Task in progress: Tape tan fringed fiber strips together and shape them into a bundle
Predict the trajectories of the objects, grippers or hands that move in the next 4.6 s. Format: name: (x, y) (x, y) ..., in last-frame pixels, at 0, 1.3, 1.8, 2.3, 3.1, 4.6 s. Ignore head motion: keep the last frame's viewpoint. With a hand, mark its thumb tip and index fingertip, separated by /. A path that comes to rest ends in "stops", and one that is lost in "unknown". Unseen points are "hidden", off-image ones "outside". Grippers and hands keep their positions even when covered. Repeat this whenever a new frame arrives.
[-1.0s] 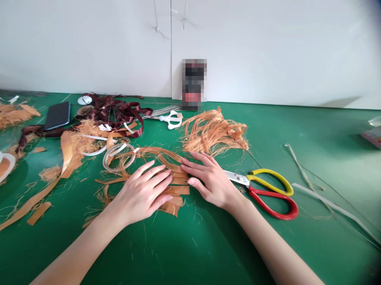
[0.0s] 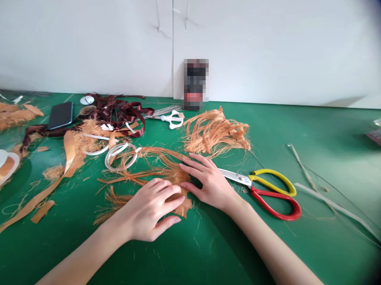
tan fringed fiber strips: (171, 182) (172, 182) (174, 186) (174, 187) (176, 189) (176, 189)
left hand: (177, 215)/(184, 201) (175, 215)/(177, 212) (173, 197)/(178, 172) (173, 197)/(175, 171) (176, 206)/(182, 183) (174, 212)/(182, 187)
right hand: (183, 183)/(178, 165) (189, 174)/(187, 157) (190, 175)/(183, 162) (190, 177)/(183, 165) (191, 178)/(183, 167) (184, 192)/(182, 169)

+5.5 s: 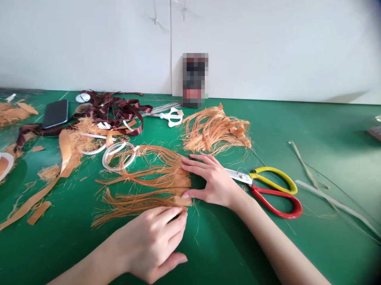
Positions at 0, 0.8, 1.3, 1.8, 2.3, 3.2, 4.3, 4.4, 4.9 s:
white tape roll: (118, 156) (118, 156) (118, 156) (118, 156) (120, 155) (36, 94) (181, 100) (183, 99) (227, 75)
left hand: (186, 256)/(188, 227) (188, 247)/(188, 222) (188, 246)/(187, 222) (142, 174)/(145, 165) (104, 153)/(102, 155) (36, 106)/(53, 97) (168, 150)/(171, 119) (163, 143)/(170, 137) (132, 147)/(138, 144)
right hand: (183, 197)/(180, 167) (183, 197)/(181, 167) (189, 180)/(184, 162) (196, 172)/(187, 158) (207, 158)/(192, 159) (223, 146)/(199, 157) (183, 108)/(176, 116) (189, 105)/(182, 116) (223, 91)/(213, 101)

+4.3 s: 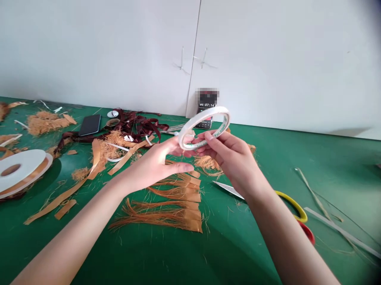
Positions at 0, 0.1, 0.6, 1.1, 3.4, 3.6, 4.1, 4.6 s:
white tape roll: (204, 128) (205, 128) (236, 117) (226, 128) (221, 168) (219, 170) (211, 177) (199, 175)
small white tape scrap: (140, 162) (140, 162) (140, 162) (167, 171) (179, 164) (178, 166) (185, 165) (181, 161)
left hand: (191, 164)/(194, 140) (185, 158)/(190, 153) (153, 158)/(157, 156) (161, 165)/(161, 171) unknown
right hand: (205, 134)/(198, 139) (210, 133)/(203, 139) (235, 126)/(227, 131) (228, 130)/(220, 136) (190, 157)/(209, 162) (188, 159)/(206, 164) (184, 171)/(201, 169) (192, 167)/(201, 166)

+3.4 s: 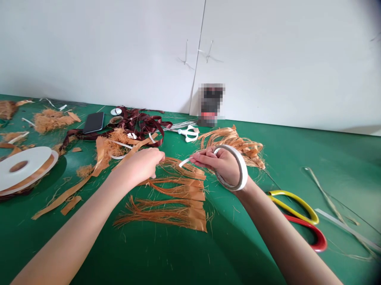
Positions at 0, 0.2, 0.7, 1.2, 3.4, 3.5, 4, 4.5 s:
white tape roll: (230, 167) (228, 169) (217, 176) (204, 174) (209, 177) (208, 179) (184, 151) (192, 160)
small white tape scrap: (185, 162) (183, 164) (190, 163) (186, 159) (156, 157) stops
right hand: (195, 155)/(215, 160) (193, 156)/(211, 163) (189, 169)/(206, 167) (197, 166)/(207, 165) (200, 144)/(208, 168) (198, 146)/(204, 168) (212, 142)/(217, 149) (206, 149)/(199, 154)

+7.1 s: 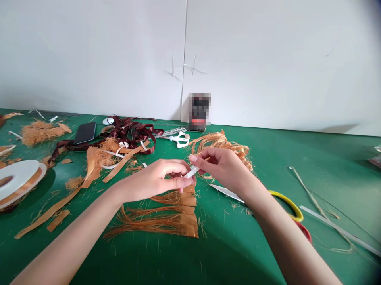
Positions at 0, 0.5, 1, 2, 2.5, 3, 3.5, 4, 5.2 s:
white tape roll: (190, 173) (183, 162) (180, 160) (183, 162) (179, 169) (168, 174) (172, 171) (175, 167) (164, 150)
long white tape strip: hidden hidden hidden hidden (205, 156) (190, 170) (188, 169) (188, 166) (203, 143)
left hand: (193, 179)/(192, 190) (192, 174)/(194, 163) (189, 176)/(185, 174) (188, 168)/(181, 178) (180, 171)/(178, 181) (175, 176)/(163, 189) (177, 175)/(168, 187) (181, 168)/(178, 185) (170, 147)/(167, 164)
right hand: (188, 157)/(196, 169) (186, 165)/(181, 157) (186, 163)/(185, 165) (197, 154)/(202, 160) (219, 137)/(229, 142) (208, 139)/(220, 140) (180, 174)/(169, 172) (181, 170)/(180, 176) (218, 134)/(197, 133)

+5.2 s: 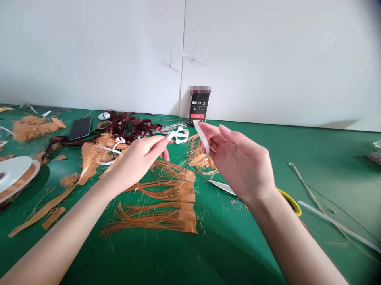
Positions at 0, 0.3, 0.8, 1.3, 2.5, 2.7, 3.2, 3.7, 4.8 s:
white tape roll: (162, 145) (138, 132) (138, 145) stops
long white tape strip: (203, 138) (197, 142) (192, 146) (188, 200) (188, 194) (188, 195) (191, 198) (191, 199) (191, 202)
left hand: (168, 143)/(165, 160) (150, 140)/(148, 144) (190, 156)/(197, 150) (193, 200)/(193, 184) (174, 217)/(179, 228) (173, 217)/(180, 225) (188, 234)/(197, 238) (188, 227)/(196, 232) (185, 245)/(196, 237)
right hand: (219, 127)/(196, 127) (213, 133)/(196, 128) (213, 135)/(197, 130) (191, 162)/(198, 163) (197, 169)/(199, 172) (198, 170)/(200, 172) (191, 173)/(192, 177) stops

